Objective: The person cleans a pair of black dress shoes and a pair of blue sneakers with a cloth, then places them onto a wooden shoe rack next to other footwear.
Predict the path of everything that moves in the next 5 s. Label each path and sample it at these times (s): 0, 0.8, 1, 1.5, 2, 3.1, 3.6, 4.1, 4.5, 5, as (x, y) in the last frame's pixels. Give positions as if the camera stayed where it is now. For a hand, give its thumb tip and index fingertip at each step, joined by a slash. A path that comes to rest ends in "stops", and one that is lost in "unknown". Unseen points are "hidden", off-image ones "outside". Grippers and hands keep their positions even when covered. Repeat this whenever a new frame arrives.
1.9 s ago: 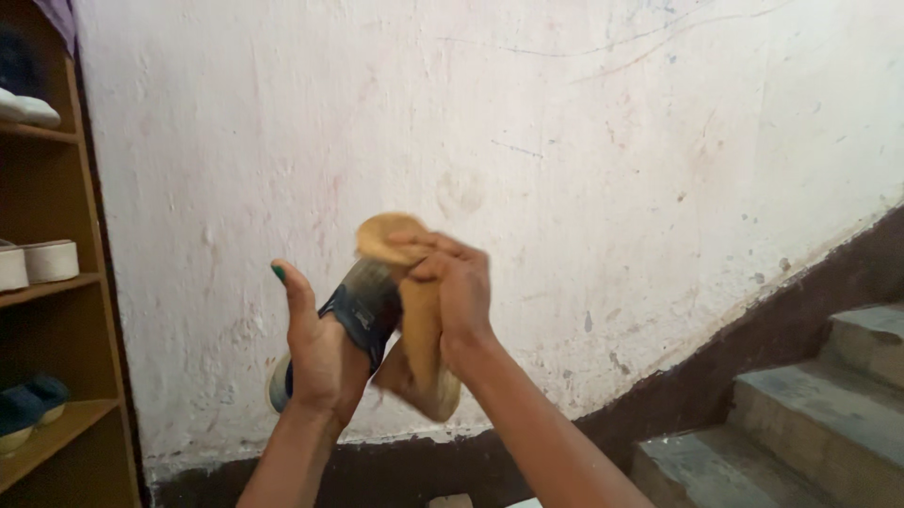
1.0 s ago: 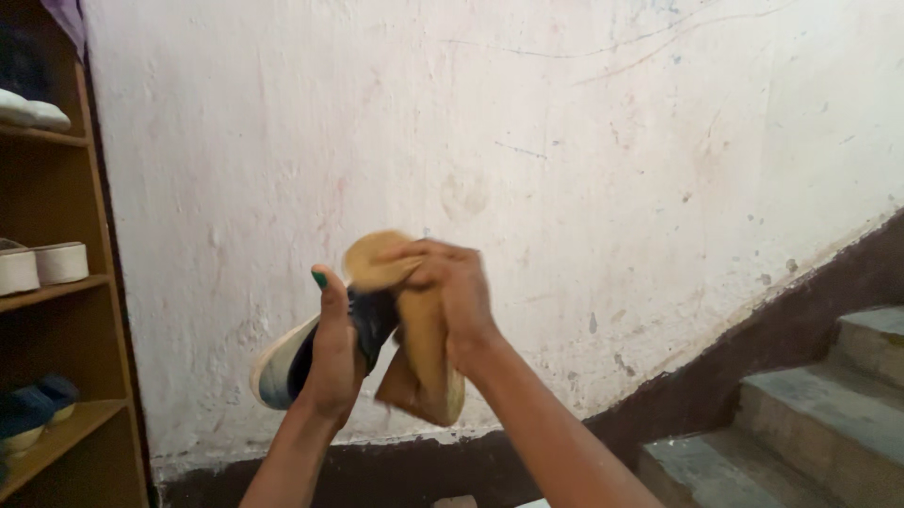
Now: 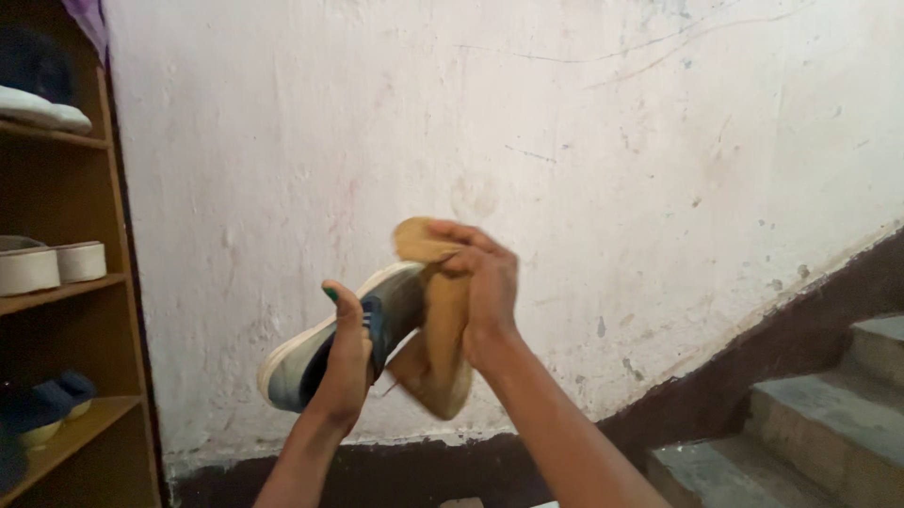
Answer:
blue slip-on sneaker: (353, 327) (323, 350) (341, 334) (383, 324) (354, 322) (347, 321) (334, 289) (363, 307) (338, 296) (370, 317)
tan cleaning cloth: (439, 303) (380, 299) (398, 271) (445, 250) (384, 280) (377, 289) (364, 354) (405, 268) (352, 335) (408, 249)
left hand: (334, 290)/(406, 287) (355, 295)/(403, 296) (344, 276)/(418, 279) (340, 273)/(443, 278) (285, 271)/(384, 259) (261, 277)/(379, 261) (225, 286)/(348, 283) (256, 278)/(383, 255) (223, 298)/(345, 288) (280, 278)/(391, 267)
right hand: (448, 271)/(422, 234) (391, 307)/(357, 291) (403, 281)/(378, 260) (442, 258)/(428, 240) (391, 304)/(362, 274) (386, 319)/(361, 282) (367, 343)/(330, 328) (411, 296)/(392, 266) (367, 355)/(343, 336) (419, 274)/(401, 253)

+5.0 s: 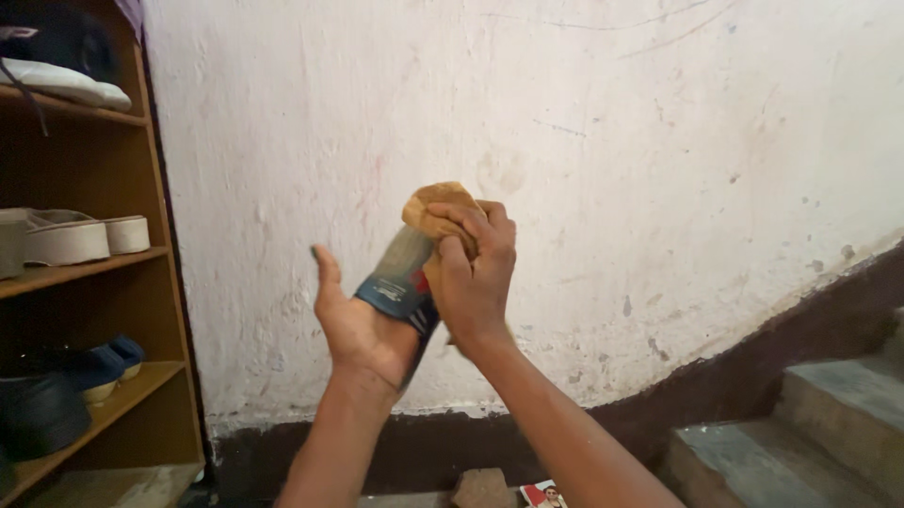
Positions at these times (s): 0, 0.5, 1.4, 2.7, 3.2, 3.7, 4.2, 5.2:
blue slip-on sneaker: (400, 286) (396, 286) (354, 262) (426, 282) (389, 258) (364, 271) (397, 278) (383, 275)
tan cleaning cloth: (438, 219) (447, 250) (439, 369) (467, 364) (430, 256) (420, 290) (420, 239) (461, 308)
left hand: (312, 246)/(419, 237) (310, 246)/(415, 235) (240, 231)/(343, 216) (441, 279)/(447, 291) (373, 251)/(391, 253) (340, 246)/(360, 247) (380, 255)/(397, 254) (356, 250)/(375, 251)
right hand: (448, 243)/(430, 222) (459, 246)/(448, 216) (453, 305)/(437, 295) (458, 260)/(467, 257) (418, 265)/(417, 235) (412, 260)/(411, 261) (413, 233)/(409, 208) (450, 239)/(438, 235)

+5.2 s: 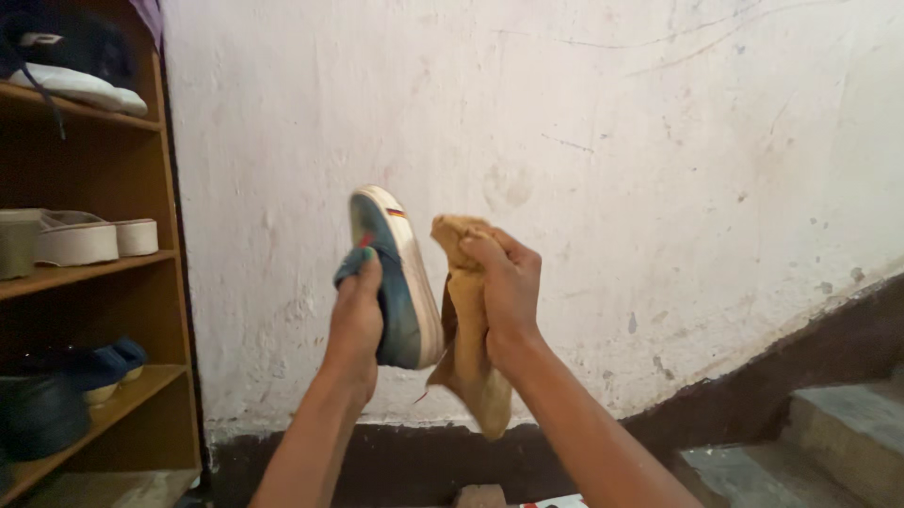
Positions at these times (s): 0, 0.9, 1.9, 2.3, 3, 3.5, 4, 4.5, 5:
blue slip-on sneaker: (393, 282) (386, 285) (399, 292) (392, 275) (407, 296) (410, 283) (440, 310) (411, 277) (425, 299)
tan cleaning cloth: (469, 317) (430, 316) (429, 270) (423, 342) (438, 295) (437, 342) (472, 281) (429, 311) (480, 318)
left hand: (368, 257)/(386, 258) (359, 265)/(386, 269) (359, 243)/(400, 246) (342, 246)/(395, 257) (376, 253)/(410, 253) (365, 254)/(413, 264) (402, 256)/(443, 263) (365, 256)/(413, 264) (385, 248)/(422, 252)
right hand: (460, 250)/(449, 245) (428, 327)/(414, 306) (415, 267)/(405, 240) (432, 357)/(413, 337) (424, 294)/(412, 262) (438, 352)/(422, 341) (464, 261)/(451, 240) (446, 339)/(419, 318) (472, 286)/(448, 274)

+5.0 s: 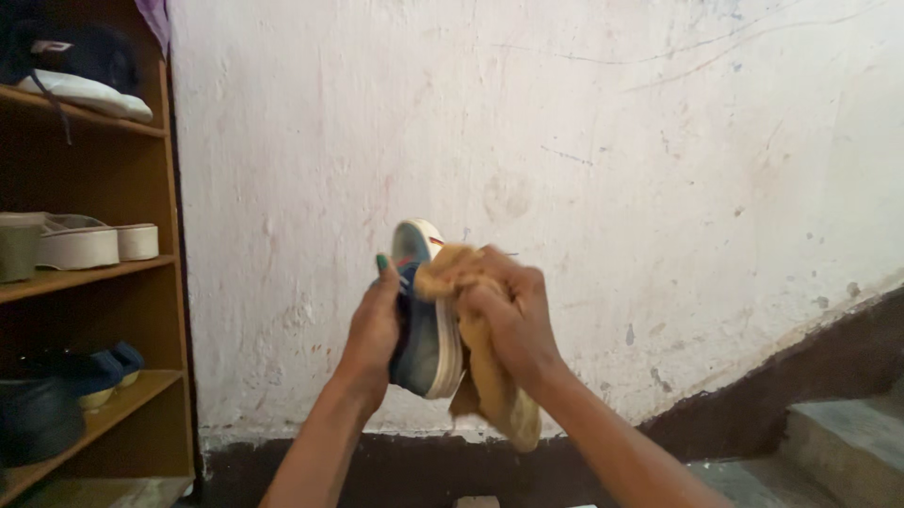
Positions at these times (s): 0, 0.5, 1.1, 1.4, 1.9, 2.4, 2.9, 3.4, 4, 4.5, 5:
blue slip-on sneaker: (422, 312) (427, 312) (395, 290) (414, 305) (426, 319) (441, 319) (420, 325) (405, 304) (393, 356) (383, 302) (374, 311)
tan cleaning cloth: (477, 332) (462, 303) (432, 355) (480, 353) (467, 332) (477, 304) (461, 277) (454, 306) (428, 261) (423, 282) (426, 355)
left hand: (383, 261)/(420, 266) (392, 266)/(428, 274) (351, 253)/(391, 256) (367, 253)/(411, 257) (417, 267)/(432, 295) (434, 266)/(457, 270) (378, 244)/(446, 248) (329, 236)/(415, 256) (300, 234)/(399, 246) (262, 230)/(395, 247) (262, 223)/(373, 246)
right hand: (469, 300)/(445, 287) (453, 300)/(435, 277) (450, 383)/(425, 366) (491, 313)/(488, 301) (422, 323)/(458, 290) (458, 262)/(460, 246) (425, 288)/(418, 262) (419, 339)/(403, 322) (369, 264)/(358, 246) (388, 325)/(367, 287) (420, 310)/(397, 302)

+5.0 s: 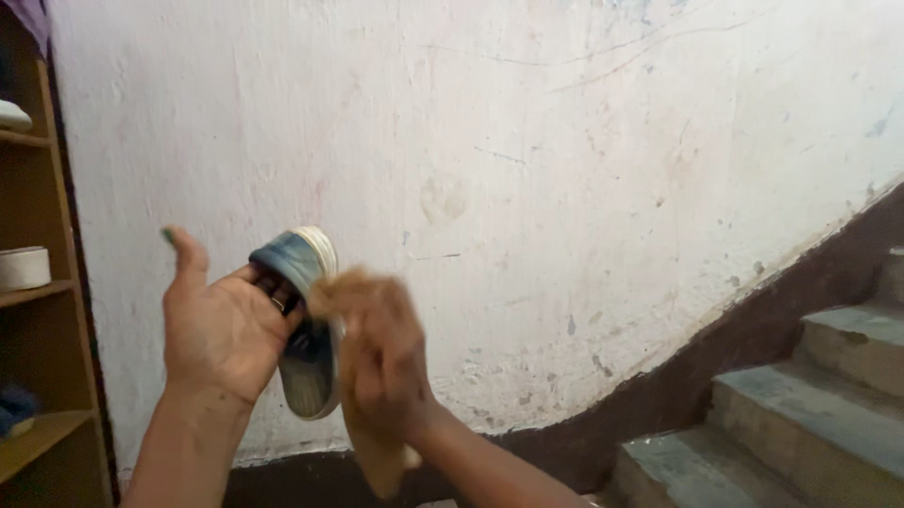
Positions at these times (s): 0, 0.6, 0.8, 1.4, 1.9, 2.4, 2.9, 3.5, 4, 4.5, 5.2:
blue slip-on sneaker: (304, 317) (320, 320) (321, 275) (310, 324) (312, 329) (305, 308) (318, 330) (334, 358) (322, 345) (318, 323) (316, 316)
tan cleaning cloth: (360, 360) (345, 277) (342, 313) (363, 363) (328, 292) (330, 333) (378, 362) (381, 364) (375, 359) (368, 342) (353, 315)
left hand: (161, 231)/(300, 249) (185, 231)/(331, 245) (169, 234)/(331, 251) (228, 237)/(299, 248) (287, 264)/(313, 254) (255, 269)/(295, 267) (256, 259)/(275, 256) (313, 270)/(330, 272) (311, 260)/(327, 270) (316, 315)/(320, 311) (309, 285)/(343, 291)
right hand: (351, 313)/(326, 307) (318, 303)/(306, 268) (320, 346)/(308, 307) (361, 336)/(346, 340) (319, 296)/(307, 267) (325, 358)/(318, 326) (372, 339)/(363, 328) (330, 286)/(359, 241) (330, 266)/(359, 236) (358, 218)/(371, 223) (332, 216)/(336, 196)

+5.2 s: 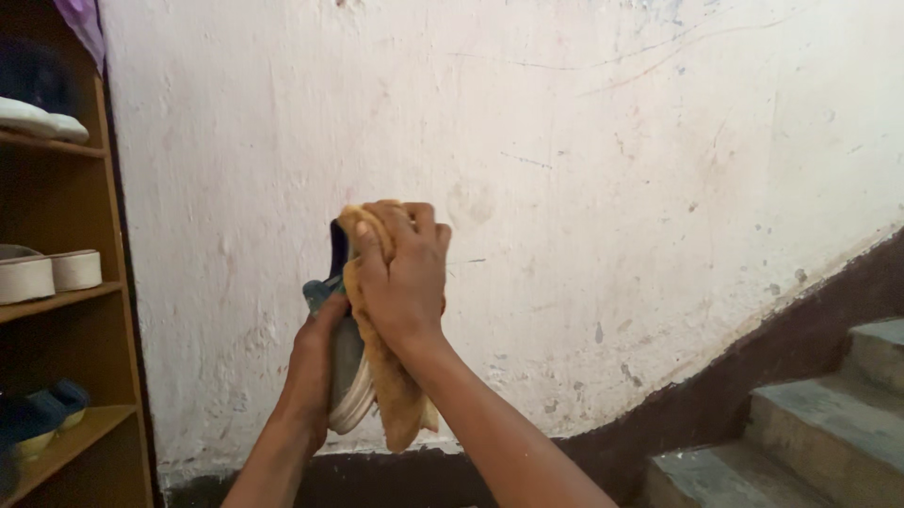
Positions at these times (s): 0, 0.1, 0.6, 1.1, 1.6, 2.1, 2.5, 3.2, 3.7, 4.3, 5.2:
blue slip-on sneaker: (343, 325) (337, 328) (301, 296) (303, 306) (332, 303) (290, 282) (295, 294) (362, 332) (313, 285) (352, 322) (309, 283)
tan cleaning cloth: (379, 325) (371, 325) (348, 359) (375, 362) (353, 304) (326, 334) (371, 378) (379, 288) (332, 320) (394, 318) (336, 317)
left hand: (337, 294)/(368, 301) (327, 292)/(361, 297) (289, 283)/(324, 286) (282, 276)/(322, 289) (317, 282)/(351, 285) (264, 287)/(324, 281) (250, 281)/(311, 275) (338, 286)/(374, 297) (287, 286)/(345, 287) (321, 281)/(372, 304) (280, 290)/(344, 282)
right hand: (361, 229)/(365, 210) (346, 241)/(349, 218) (313, 297)/(307, 275) (343, 276)/(332, 278) (334, 268)/(332, 234) (305, 323)/(294, 295) (321, 325)/(315, 334) (359, 266)/(356, 235) (320, 322)/(314, 300) (396, 230)/(389, 229) (324, 312)/(314, 288)

